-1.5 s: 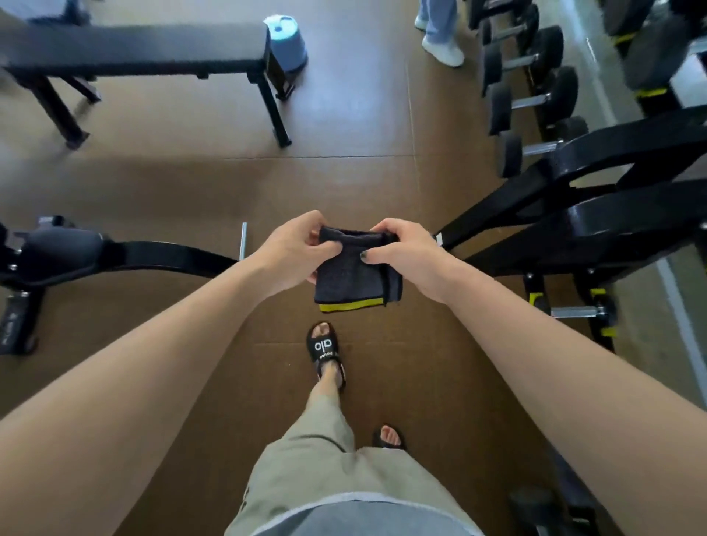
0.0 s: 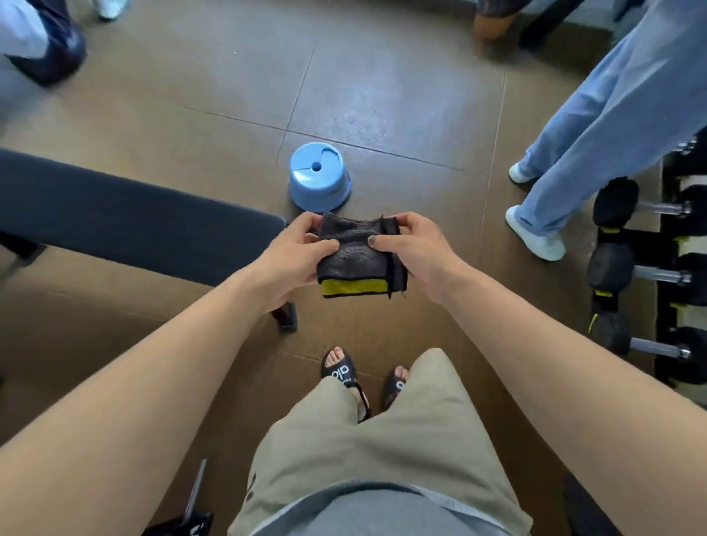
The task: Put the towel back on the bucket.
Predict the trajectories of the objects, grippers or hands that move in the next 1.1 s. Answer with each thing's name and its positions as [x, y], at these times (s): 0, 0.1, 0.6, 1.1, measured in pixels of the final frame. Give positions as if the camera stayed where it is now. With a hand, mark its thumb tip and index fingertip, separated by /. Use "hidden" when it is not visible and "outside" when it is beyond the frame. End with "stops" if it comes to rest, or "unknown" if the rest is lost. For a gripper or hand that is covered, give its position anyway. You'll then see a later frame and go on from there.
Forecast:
folded grey and yellow towel: [360, 256] [360, 209] [347, 125] [319, 162]
left hand: [338, 240]/[338, 228] [336, 192]/[336, 182] [334, 131]/[329, 116] [312, 172]/[307, 163]
right hand: [367, 239]/[378, 226] [366, 191]/[373, 180] [349, 121]/[349, 106] [323, 155]/[312, 144]

